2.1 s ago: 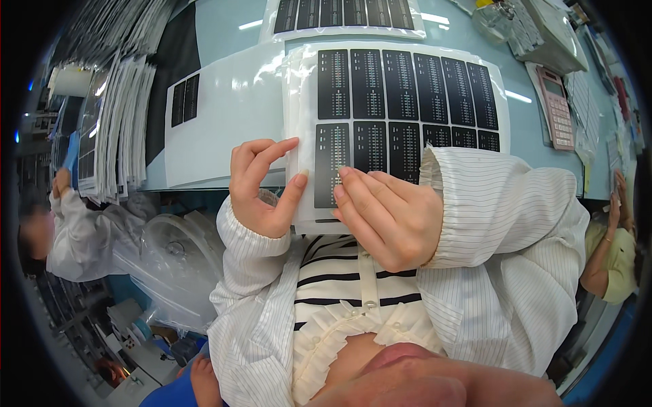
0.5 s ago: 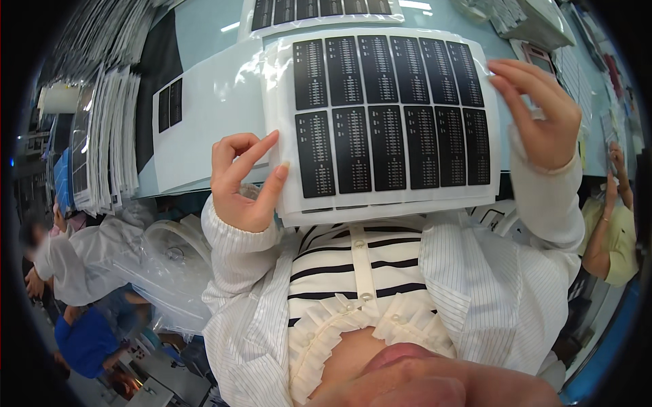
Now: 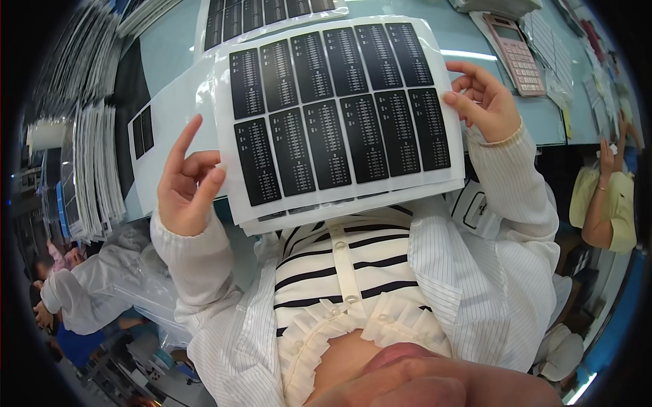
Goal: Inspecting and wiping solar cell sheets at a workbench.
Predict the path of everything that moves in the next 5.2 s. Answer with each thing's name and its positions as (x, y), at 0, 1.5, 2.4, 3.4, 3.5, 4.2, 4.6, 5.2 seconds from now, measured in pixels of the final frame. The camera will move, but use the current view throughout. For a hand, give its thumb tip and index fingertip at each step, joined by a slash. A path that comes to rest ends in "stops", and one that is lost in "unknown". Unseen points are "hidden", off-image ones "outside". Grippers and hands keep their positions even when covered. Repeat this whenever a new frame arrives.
printed sheet of twelve black panels: (336, 102) (330, 117) (330, 116) (334, 112) stops
white wiping cloth: hidden hidden (484, 16) (453, 48) (453, 47) (464, 29) (494, 53) outside
left hand: (219, 171)/(202, 127) (211, 140)/(209, 159) (221, 138)/(217, 156) (220, 139)/(218, 152) (219, 139)/(218, 152) (222, 138)/(222, 151) stops
right hand: (447, 97)/(446, 74) (539, 41)/(540, 40) (519, 4)/(512, 4) (479, 41)/(475, 35) (481, 40)/(477, 34) outside (518, 19)/(491, 21) outside

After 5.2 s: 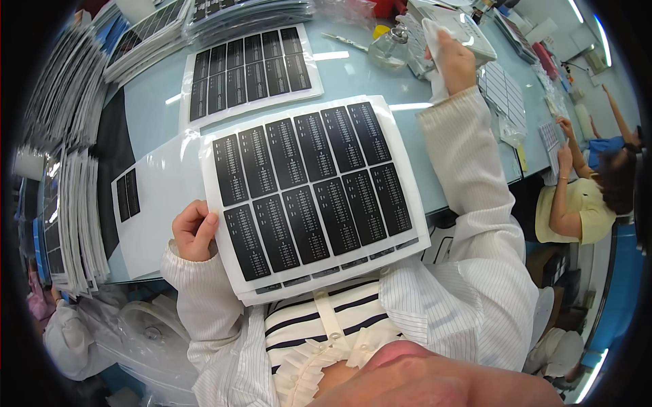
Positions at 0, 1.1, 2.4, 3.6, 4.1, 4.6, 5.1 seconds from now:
printed sheet of twelve black panels: (310, 187) (296, 168) (303, 165) (304, 174) (297, 181) (288, 188) (294, 192)
white wiping cloth: (435, 56) (391, 199) (394, 149) (462, 122) (406, 132) (273, 224) (321, 154)
left hand: (213, 213)/(213, 223) (187, 202)/(189, 212) (193, 200)/(194, 210) (202, 195)/(207, 205) (211, 201)/(213, 215) (220, 210)/(221, 218) (221, 214)/(219, 225)
right hand: (443, 35)/(429, 40) (412, 189)/(409, 186) (416, 159)/(412, 155) (467, 135)/(462, 120) (415, 150)/(403, 139) (307, 223)/(298, 220) (353, 160)/(343, 153)

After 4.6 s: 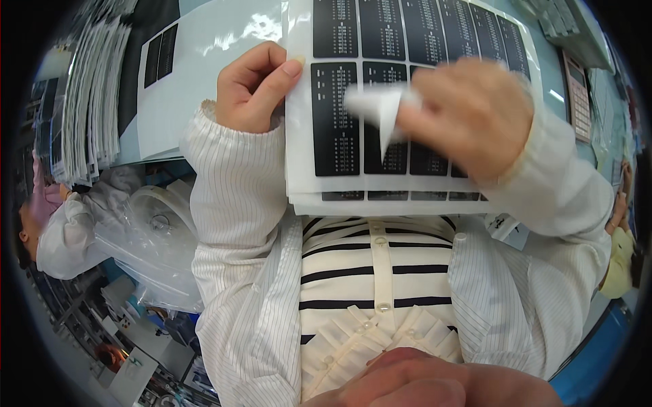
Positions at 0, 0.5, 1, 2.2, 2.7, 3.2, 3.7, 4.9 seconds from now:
printed sheet of twelve black panels: (410, 69) (417, 59) (445, 56) (479, 33) outside outside outside outside
white wiping cloth: (379, 107) (458, 56) (550, 48) (551, 42) stops
left hand: (297, 68)/(293, 83) (295, 76)/(286, 92) (288, 83)/(278, 100) (233, 58)/(233, 78) (194, 21)/(199, 23) outside outside outside
right hand: (419, 124)/(412, 115) (491, 76)/(485, 62) (566, 51)/(566, 33) (555, 72)/(550, 82) (595, 47)/(583, 42) outside outside (427, 1)/outside

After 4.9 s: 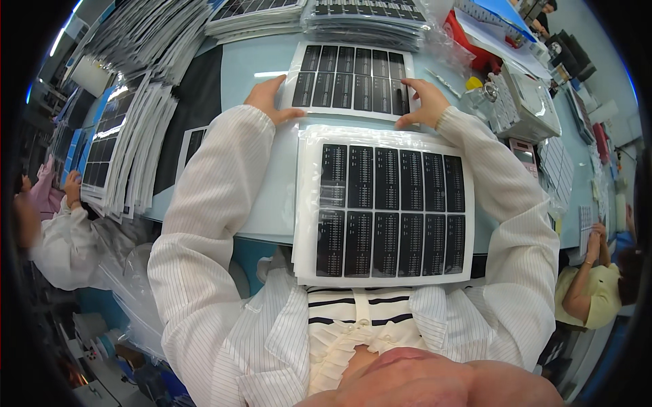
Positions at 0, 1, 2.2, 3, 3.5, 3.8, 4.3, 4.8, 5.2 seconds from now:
clear protective plastic film: (387, 211) (387, 211) (377, 221) (389, 215) (361, 196) (382, 211) (408, 229) (435, 242) (472, 255)
white backing sheet with two black panels: (197, 151) (246, 146) (223, 151) stops
left hand: (302, 121)/(283, 75) (270, 79)/(266, 55) (308, 159)/(311, 144) (324, 125)/(310, 142) (320, 126)/(307, 141) (319, 127)/(306, 143) (318, 126)/(305, 138) stops
right hand: (399, 126)/(404, 81) (337, 147)/(325, 132) (329, 141)/(317, 134) (335, 142)/(339, 141) (397, 205)/(397, 198) (428, 240)/(434, 240) (465, 269)/(468, 276) (501, 276)/(501, 277) (523, 289)/(525, 288)

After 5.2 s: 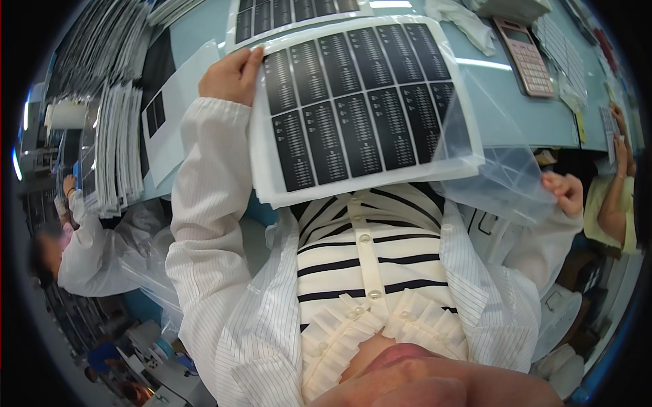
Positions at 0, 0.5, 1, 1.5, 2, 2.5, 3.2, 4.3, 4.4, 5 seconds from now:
white wiping cloth: (461, 21) (461, 21) (461, 21) (461, 21) (461, 21) (461, 21) (461, 21) (468, 20) (468, 20) outside
clear protective plastic film: (491, 163) (557, 197) (561, 34) (210, 60) (105, 257) (165, 281) (161, 278) hidden hidden hidden
left hand: (260, 48)/(255, 65) (262, 51)/(259, 73) (219, 62)/(224, 70) (197, 71)/(166, 38) (122, 261)/(115, 279) (179, 263)/(174, 270) (197, 252)/(202, 258) (184, 114)/(172, 102) (185, 115)/(174, 103) (215, 119)/(208, 106)
right hand: (556, 198)/(558, 196) (588, 185)/(592, 179) (546, 39)/(539, 25) outside (343, 94)/(356, 84) (350, 103)/(359, 91) (356, 81)/(361, 69) (491, 5)/outside (491, 5)/outside outside

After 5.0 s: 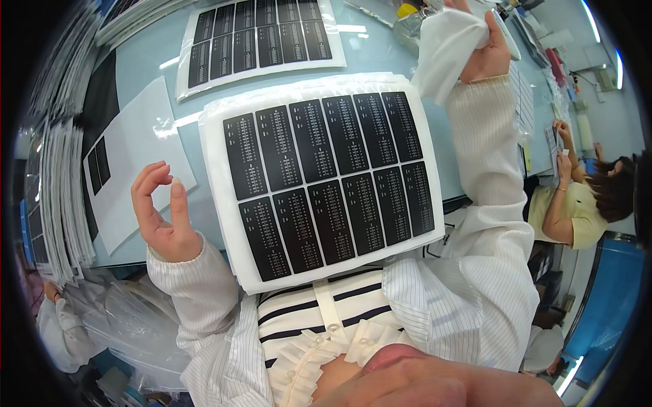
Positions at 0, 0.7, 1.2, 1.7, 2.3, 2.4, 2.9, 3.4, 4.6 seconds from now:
white wiping cloth: (446, 49) (444, 44) (321, 191) (333, 181) (346, 178) (327, 181) (436, 154) (393, 140) (442, 86)
left hand: (175, 186)/(165, 171) (214, 215)/(207, 194) (242, 228)/(229, 177) unknown
right hand: (491, 12)/outside (447, 21)/(451, 20) (332, 185)/(305, 176) (336, 185)/(325, 172) (339, 185)/(339, 171) (332, 187)/(335, 174) (429, 171)/(423, 152) (382, 156)/(352, 145) (442, 98)/(439, 88)

